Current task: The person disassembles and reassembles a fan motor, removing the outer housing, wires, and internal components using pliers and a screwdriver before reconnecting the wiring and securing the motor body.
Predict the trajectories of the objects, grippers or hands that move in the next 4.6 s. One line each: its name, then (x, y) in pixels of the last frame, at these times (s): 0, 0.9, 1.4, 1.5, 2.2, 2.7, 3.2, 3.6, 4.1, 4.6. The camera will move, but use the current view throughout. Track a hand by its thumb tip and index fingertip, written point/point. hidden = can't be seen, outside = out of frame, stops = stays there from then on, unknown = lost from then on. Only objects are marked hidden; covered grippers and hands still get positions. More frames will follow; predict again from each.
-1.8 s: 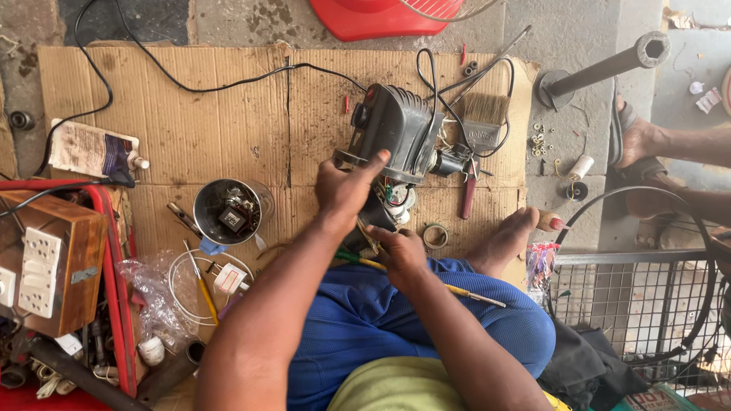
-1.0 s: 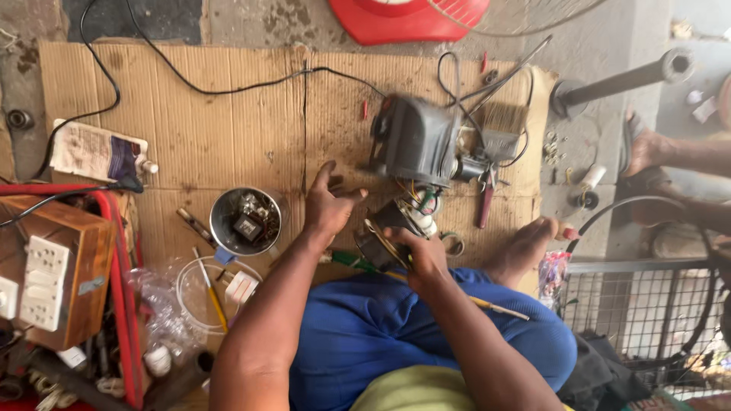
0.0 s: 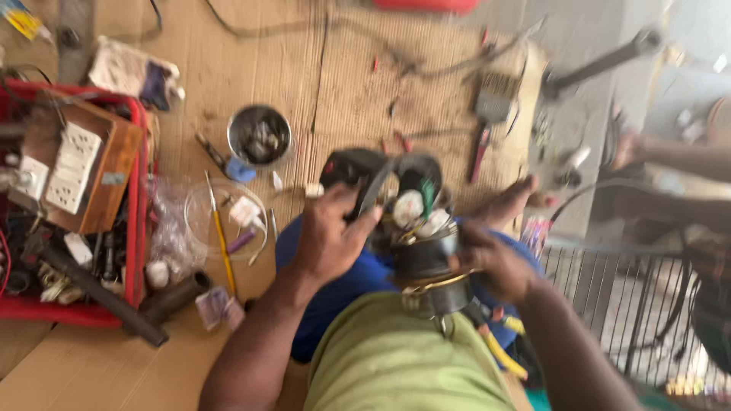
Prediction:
gray plastic motor housing: (377, 188) (394, 216) (375, 270) (371, 272) (385, 269) (382, 270) (391, 269) (387, 284) (391, 273) (391, 273)
black fan motor with brass bracket: (432, 272) (466, 250) (453, 276) (449, 278) (466, 284) (437, 280) (438, 285) (445, 298) (450, 290) (446, 290)
left hand: (376, 213)/(374, 200) (379, 237)/(379, 225) (360, 291)/(331, 232) (363, 299)/(327, 238) (367, 252)/(367, 238) (375, 249)/(364, 229) (395, 228)/(409, 202) (424, 244)/(423, 228) (404, 227)/(404, 220) (393, 213)/(397, 198)
right hand: (453, 262)/(439, 231) (461, 296)/(489, 240) (462, 328)/(482, 239) (460, 328)/(481, 238) (474, 333)/(506, 248) (447, 331)/(476, 241) (442, 335)/(471, 235) (446, 352)/(482, 256) (448, 346)/(491, 265) (444, 342)/(483, 256)

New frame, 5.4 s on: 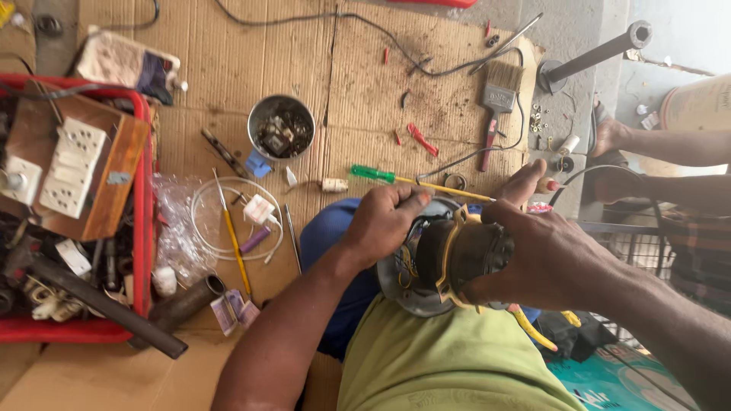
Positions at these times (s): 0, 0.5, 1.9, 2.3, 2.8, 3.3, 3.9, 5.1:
gray plastic motor housing: (417, 257) (420, 255) (417, 244) (413, 240) (415, 252) (412, 240) (414, 237) (408, 227)
black fan motor with brass bracket: (463, 257) (463, 258) (455, 254) (449, 245) (464, 247) (463, 235) (480, 232) (472, 220)
left hand: (427, 197)/(434, 197) (418, 224)/(421, 192) (397, 221)/(413, 185) (404, 217)/(407, 184) (403, 247)/(414, 193) (411, 232)/(412, 187) (392, 222)/(394, 181) (385, 206)/(377, 195)
right hand: (467, 296)/(478, 216) (454, 278)/(483, 214) (454, 302)/(490, 221) (428, 272)/(471, 207) (473, 298)/(483, 207) (477, 279)/(470, 190) (483, 279)/(485, 190) (476, 263)/(472, 180)

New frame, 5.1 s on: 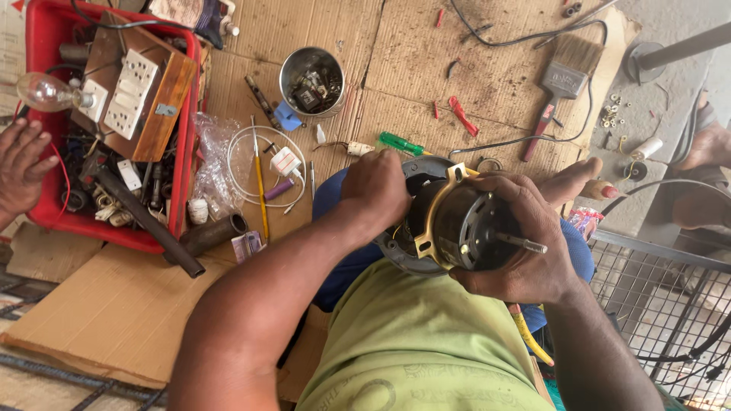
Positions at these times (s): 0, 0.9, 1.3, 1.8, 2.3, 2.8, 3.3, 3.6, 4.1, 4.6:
gray plastic motor housing: (416, 215) (411, 219) (414, 213) (406, 219) (409, 213) (425, 219) (433, 217) (431, 209) (414, 211) (418, 212)
black fan motor with brass bracket: (466, 225) (443, 215) (440, 213) (432, 224) (433, 228) (432, 264) (446, 265) (457, 251) (442, 266) (435, 270)
left hand: (398, 188)/(392, 175) (397, 169)/(405, 163) (392, 159)/(402, 170) (390, 167)/(407, 167) (390, 169)/(403, 162) (386, 207)/(391, 194) (453, 241)/(426, 209) (499, 307)/(452, 198) (464, 310)/(429, 239) (429, 316)/(423, 233)
right hand: (461, 269)/(475, 182) (439, 255)/(445, 166) (438, 253)/(436, 168) (439, 268)/(427, 184) (434, 272)/(428, 186) (494, 286)/(499, 231) (465, 212)/(451, 193) (454, 222)/(441, 211) (462, 220)/(451, 206) (465, 214)/(457, 207)

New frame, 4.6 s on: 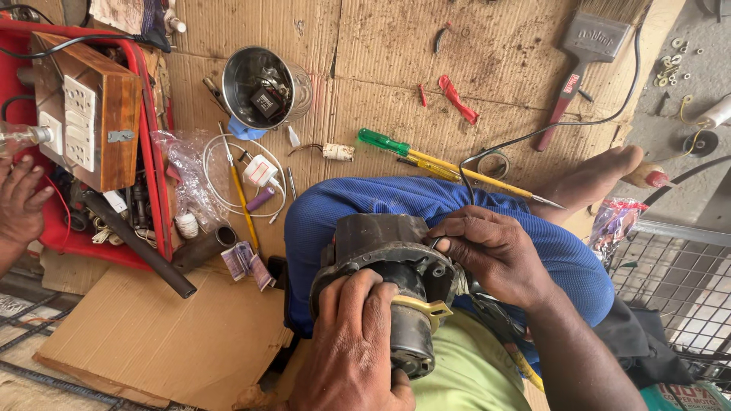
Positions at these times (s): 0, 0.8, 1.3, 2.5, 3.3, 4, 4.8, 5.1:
gray plastic motor housing: (383, 251) (383, 239) (384, 247) (392, 212) (381, 239) (389, 232) (398, 229) (400, 231)
black fan motor with brass bracket: (400, 322) (393, 310) (398, 324) (392, 325) (384, 328) (391, 322) (405, 299) (406, 302)
left hand: (395, 372)/(385, 281) (390, 347)/(381, 270) (383, 374)/(384, 283) (364, 377)/(389, 297) (402, 368)/(401, 340) (367, 371)/(402, 300) (385, 328)/(404, 239) (383, 332)/(409, 243)
right hand: (440, 248)/(431, 238) (437, 242)/(428, 231) (436, 232)/(428, 221) (448, 213)/(435, 206) (422, 242)/(410, 234) (437, 230)/(426, 220) (440, 229)/(428, 216) (445, 223)/(437, 213)

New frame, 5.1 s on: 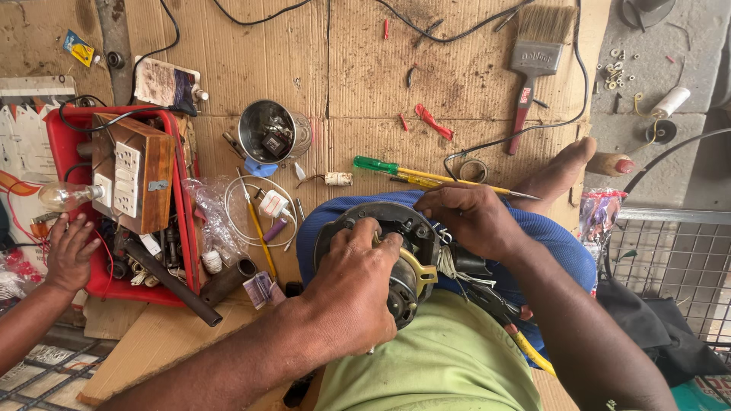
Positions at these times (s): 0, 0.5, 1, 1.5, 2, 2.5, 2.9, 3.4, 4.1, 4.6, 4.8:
gray plastic motor housing: (383, 226) (382, 224) (380, 241) (395, 224) (382, 230) (379, 223) (383, 222) (379, 224) (396, 219) (392, 204) (391, 204)
black fan motor with brass bracket: (394, 285) (396, 288) (399, 291) (402, 293) (390, 308) (388, 301) (389, 306) (387, 306) (399, 275) (400, 251) (402, 251)
left hand: (377, 315)/(390, 234) (379, 312)/(395, 242) (382, 255)/(401, 212) (378, 329)/(405, 256) (370, 346)/(396, 274) (367, 343)/(389, 272) (369, 347)/(392, 273) (369, 345)/(391, 273) (396, 310)/(383, 229) (402, 276)/(372, 202) (406, 284)/(376, 208)
right hand: (425, 215)/(415, 207) (429, 232)/(417, 210) (391, 246)/(395, 222) (439, 202)/(441, 182) (431, 197)/(420, 178) (427, 214)/(411, 204) (411, 230)/(426, 205) (407, 232)/(416, 212) (440, 240)/(418, 205) (436, 239)/(424, 193) (442, 238)/(428, 201)

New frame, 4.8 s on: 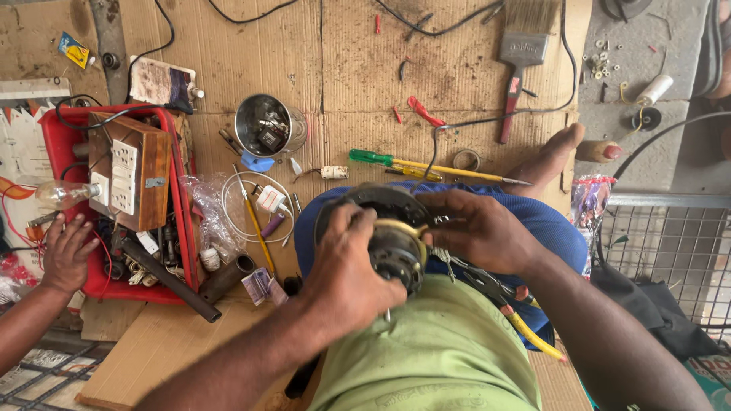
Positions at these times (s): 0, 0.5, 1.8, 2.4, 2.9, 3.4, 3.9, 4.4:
gray plastic motor housing: (379, 208) (376, 223) (369, 221) (365, 222) (367, 215) (372, 212) (369, 195) (400, 192)
black fan motor with brass bracket: (391, 253) (385, 281) (385, 280) (385, 281) (384, 281) (383, 267) (393, 235) (431, 234)
left hand: (395, 286)/(365, 211) (394, 299)/(361, 232) (394, 313)/(347, 251) (397, 313)/(347, 252) (396, 313)/(346, 251) (391, 290)/(351, 235) (321, 199)/(321, 188) (348, 196)/(355, 180)
right hand: (429, 239)/(415, 204) (415, 202)/(411, 189) (429, 209)/(422, 200) (422, 236)/(409, 222) (409, 239)/(416, 217) (412, 233)/(413, 220) (421, 196)/(418, 186) (474, 177)/(469, 165)

